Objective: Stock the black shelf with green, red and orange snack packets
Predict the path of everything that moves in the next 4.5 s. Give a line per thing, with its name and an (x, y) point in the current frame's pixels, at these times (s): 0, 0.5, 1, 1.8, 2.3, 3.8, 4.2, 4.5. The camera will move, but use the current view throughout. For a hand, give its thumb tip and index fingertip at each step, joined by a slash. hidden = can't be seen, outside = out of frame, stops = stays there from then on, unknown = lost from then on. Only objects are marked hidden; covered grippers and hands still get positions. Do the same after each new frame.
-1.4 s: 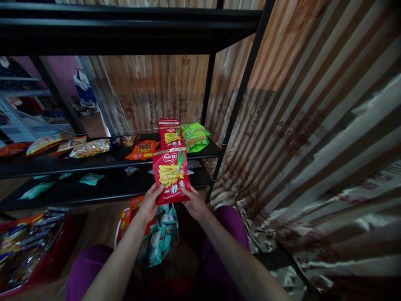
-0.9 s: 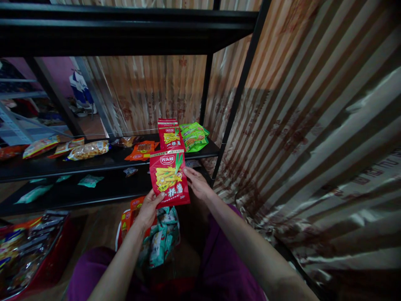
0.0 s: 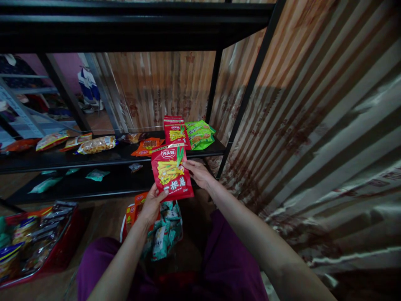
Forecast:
red snack packet: (172, 172) (173, 169) (170, 164) (166, 169) (169, 165) (171, 154) (176, 134) (177, 130)
left hand: (169, 189)/(165, 180) (171, 186)/(167, 177) (169, 179)/(164, 172) (162, 183)/(158, 184) (161, 176)/(158, 180) (167, 168)/(164, 170) (170, 147)/(167, 148) (171, 143)/(169, 143)
right hand: (182, 163)/(182, 163) (183, 163)/(182, 164) (183, 173)/(181, 173) (181, 175)/(177, 178) (181, 172)/(177, 174) (184, 160)/(181, 165) (186, 144)/(185, 148) (188, 141)/(186, 143)

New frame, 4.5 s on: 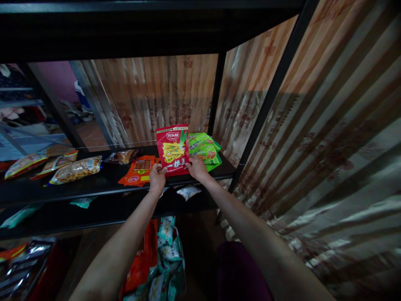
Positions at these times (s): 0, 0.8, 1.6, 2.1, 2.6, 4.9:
left hand: (166, 168)/(163, 168) (169, 170)/(163, 162) (181, 173)/(180, 160) stops
right hand: (187, 164)/(185, 165) (188, 166)/(188, 167) (188, 167)/(188, 164) (190, 148)/(187, 147) (184, 140)/(184, 142) (180, 140)/(181, 144)

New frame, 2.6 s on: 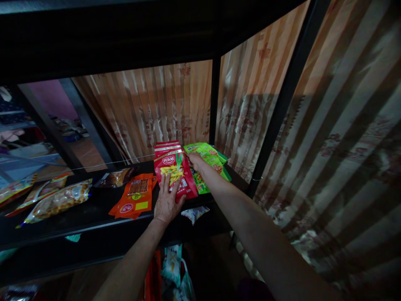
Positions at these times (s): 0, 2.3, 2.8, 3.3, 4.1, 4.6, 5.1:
right hand: (183, 153)/(184, 156) (179, 155)/(181, 158) (183, 153)/(182, 156) (181, 155)/(181, 158) (184, 156)/(187, 156) (167, 151)/(169, 150) (167, 151)/(167, 151)

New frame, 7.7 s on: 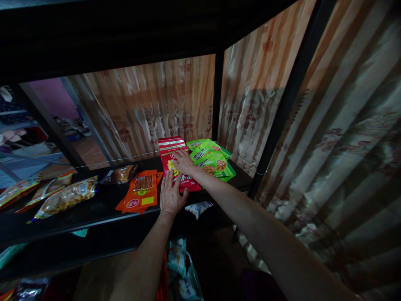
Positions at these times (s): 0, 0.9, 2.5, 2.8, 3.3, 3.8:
left hand: (185, 189)/(181, 174) (185, 190)/(180, 174) (184, 191)/(180, 173) (183, 189)/(176, 171) (169, 177)/(161, 171) (174, 179)/(162, 171)
right hand: (172, 160)/(172, 153) (180, 166)/(177, 161) (182, 167)/(183, 165) (185, 165)/(185, 166) stops

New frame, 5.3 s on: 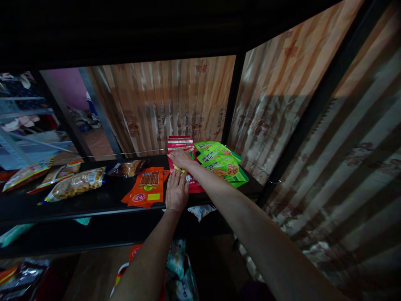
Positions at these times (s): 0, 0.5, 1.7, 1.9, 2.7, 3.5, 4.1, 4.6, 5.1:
right hand: (170, 155)/(171, 159) (175, 150)/(174, 149) (171, 162)/(174, 156) (171, 162)/(174, 156) (168, 160)/(173, 150) unknown

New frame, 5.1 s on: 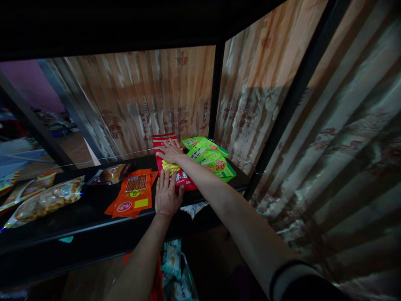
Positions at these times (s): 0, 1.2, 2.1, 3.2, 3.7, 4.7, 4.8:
right hand: (157, 153)/(159, 147) (160, 164)/(161, 155) unknown

